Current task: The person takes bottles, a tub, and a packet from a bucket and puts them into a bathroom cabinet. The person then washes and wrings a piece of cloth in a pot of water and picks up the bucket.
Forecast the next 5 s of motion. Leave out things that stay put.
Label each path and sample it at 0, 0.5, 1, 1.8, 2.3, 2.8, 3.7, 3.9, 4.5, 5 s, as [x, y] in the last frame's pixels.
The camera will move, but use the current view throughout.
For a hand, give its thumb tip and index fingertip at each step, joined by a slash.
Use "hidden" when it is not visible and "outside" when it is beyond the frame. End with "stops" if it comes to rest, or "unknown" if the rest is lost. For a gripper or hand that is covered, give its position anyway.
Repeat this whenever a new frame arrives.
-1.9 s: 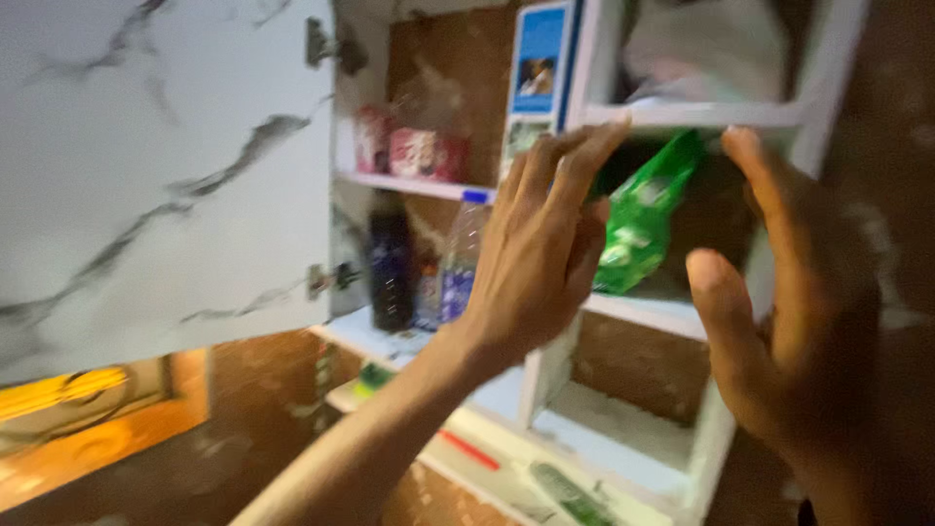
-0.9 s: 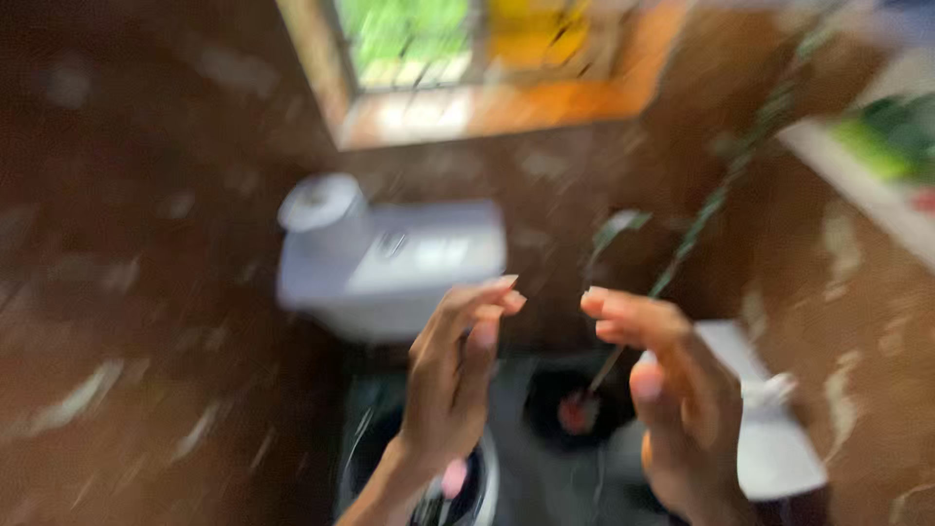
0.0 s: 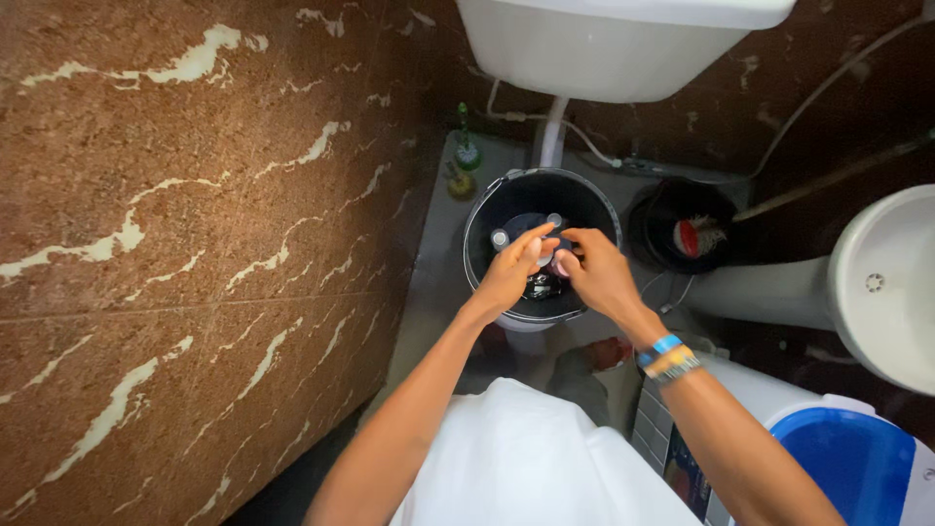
pink lotion bottle: [560, 267] [557, 266] [561, 270] [636, 295] [920, 290] outside hidden hidden hidden hidden
left hand: [535, 240]/[550, 226] [522, 252]/[534, 239] [529, 267]/[536, 246] [639, 329]/[644, 261] outside outside unknown
right hand: [562, 254]/[567, 233] [560, 274]/[564, 256] [568, 286]/[571, 261] [657, 317]/[694, 251] outside outside unknown

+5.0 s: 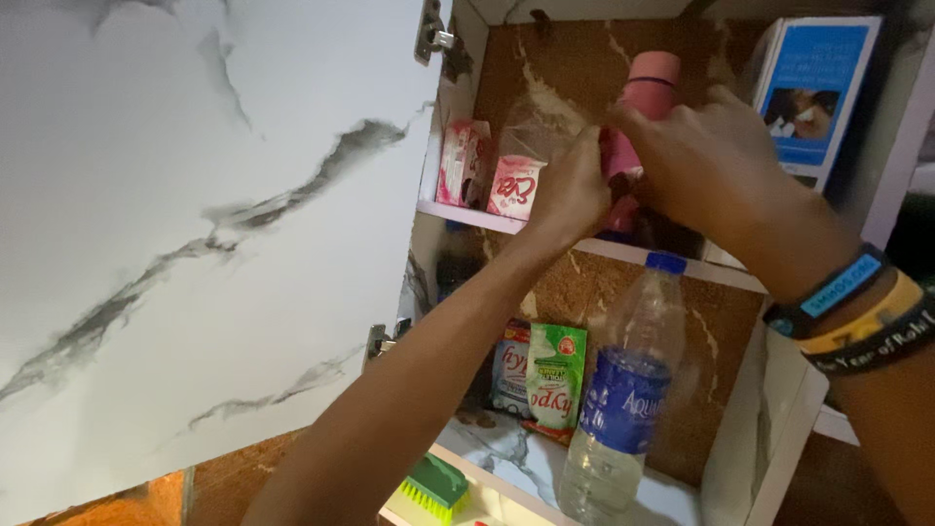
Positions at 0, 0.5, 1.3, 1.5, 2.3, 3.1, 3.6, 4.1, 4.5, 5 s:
pink lotion bottle: [631, 142] [620, 153] [626, 145] [620, 145] outside hidden hidden hidden hidden hidden
left hand: [612, 175]/[604, 137] [616, 190]/[600, 167] [585, 173]/[586, 129] [601, 187]/[581, 147] outside/[555, 516] unknown

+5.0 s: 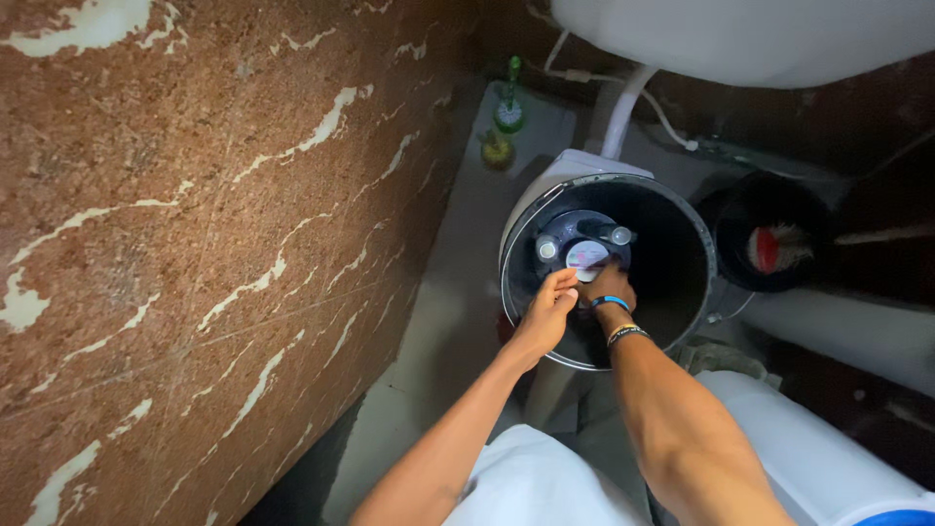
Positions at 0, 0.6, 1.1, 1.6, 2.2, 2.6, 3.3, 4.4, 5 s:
white tub with printed lid: [586, 260] [584, 262] [604, 298] [831, 340] hidden hidden hidden hidden hidden
left hand: [573, 293]/[574, 271] [572, 296]/[571, 275] [585, 349]/[593, 270] [927, 468]/[908, 310] unknown
right hand: [571, 284]/[614, 259] [576, 273]/[594, 275] [602, 331]/[635, 290] [895, 451]/outside unknown

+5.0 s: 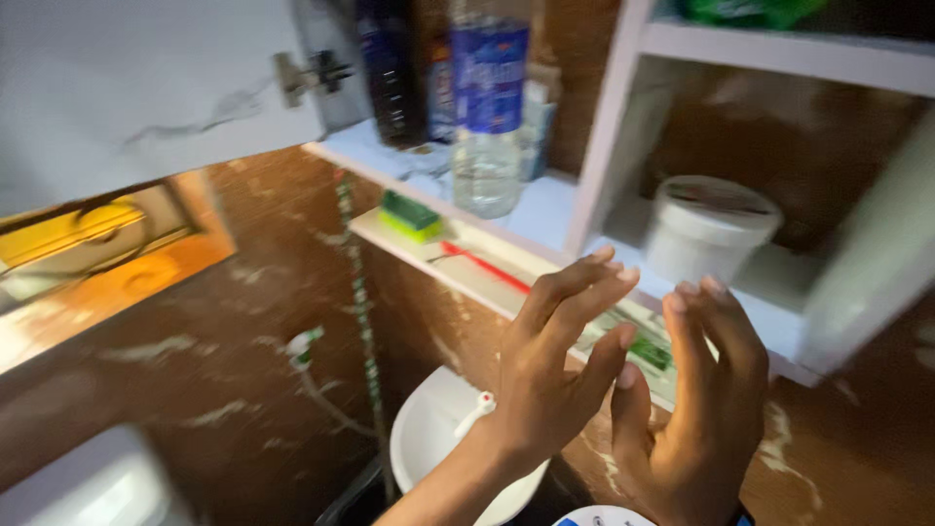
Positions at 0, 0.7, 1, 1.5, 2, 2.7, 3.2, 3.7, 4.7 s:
left hand: [626, 330]/[628, 277] [217, 507]/[176, 478] outside outside outside outside outside outside outside
right hand: [635, 366]/[678, 298] outside/[208, 471] outside outside outside outside outside outside outside/[317, 456]

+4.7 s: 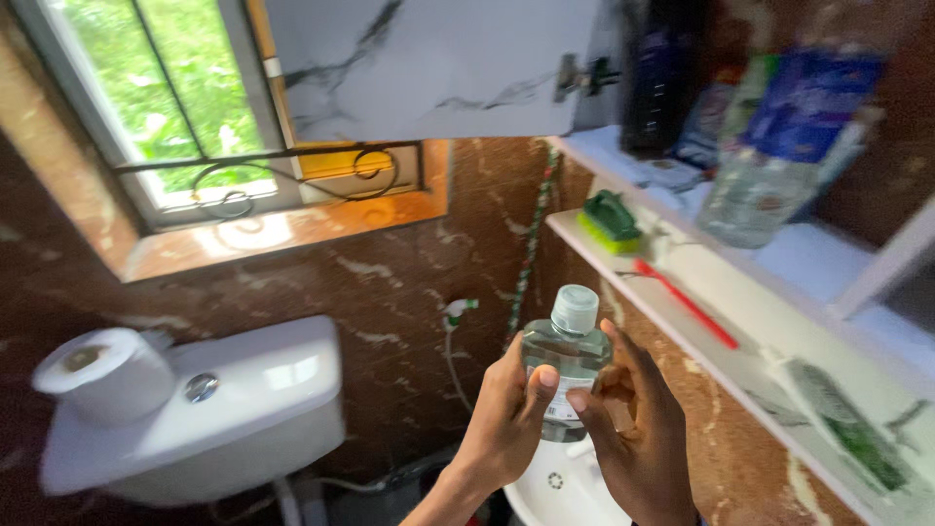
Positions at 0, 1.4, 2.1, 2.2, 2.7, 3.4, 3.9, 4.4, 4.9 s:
clear flat bottle with white cap: [564, 368] [908, 244] [916, 232] [926, 226] [921, 229] [910, 222] [910, 222] [910, 222] hidden
left hand: [557, 357]/[566, 349] [870, 283]/[851, 182] [840, 283]/[852, 215] [839, 278]/[849, 213] [798, 291]/[844, 236] [806, 310]/[846, 245] [817, 302]/[864, 262] [745, 316]/[787, 292] [525, 337]/[534, 325]
right hand: [567, 394]/[607, 326] [770, 328]/[908, 269] [819, 304]/[889, 264] [825, 301]/[890, 275] [816, 320]/[860, 288] [828, 321]/[851, 285] [830, 310]/[869, 276] [782, 348]/[807, 312] [530, 348]/[540, 336]

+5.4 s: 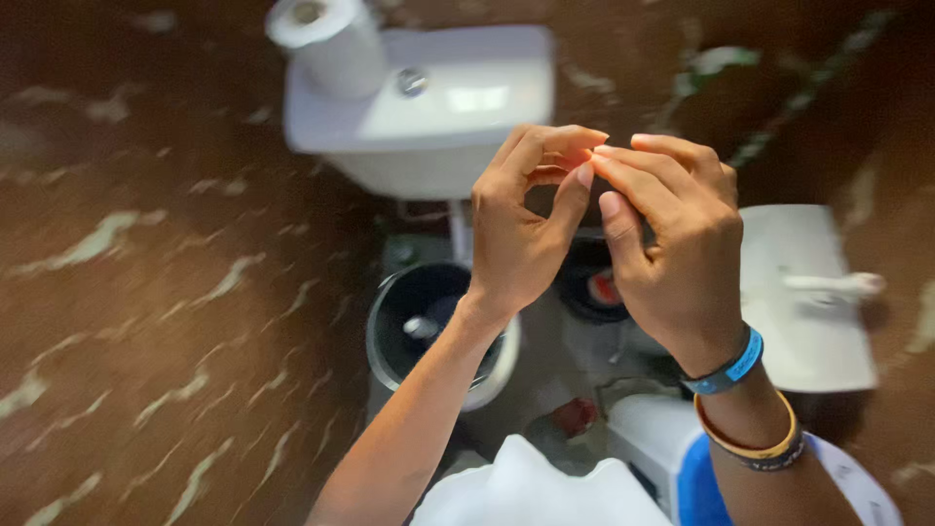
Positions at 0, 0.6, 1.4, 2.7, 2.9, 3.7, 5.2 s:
clear spray bottle: [419, 327] [414, 289] [408, 246] [460, 162] [522, 128] outside outside
left hand: [587, 165]/[595, 144] [378, 251]/[385, 225] [382, 269]/[382, 240] [454, 229]/[462, 179] [510, 209]/[512, 146] outside outside
right hand: [606, 192]/[604, 165] [403, 247]/[403, 231] [407, 252]/[403, 232] [440, 149]/[441, 101] [507, 117]/[516, 62] outside unknown

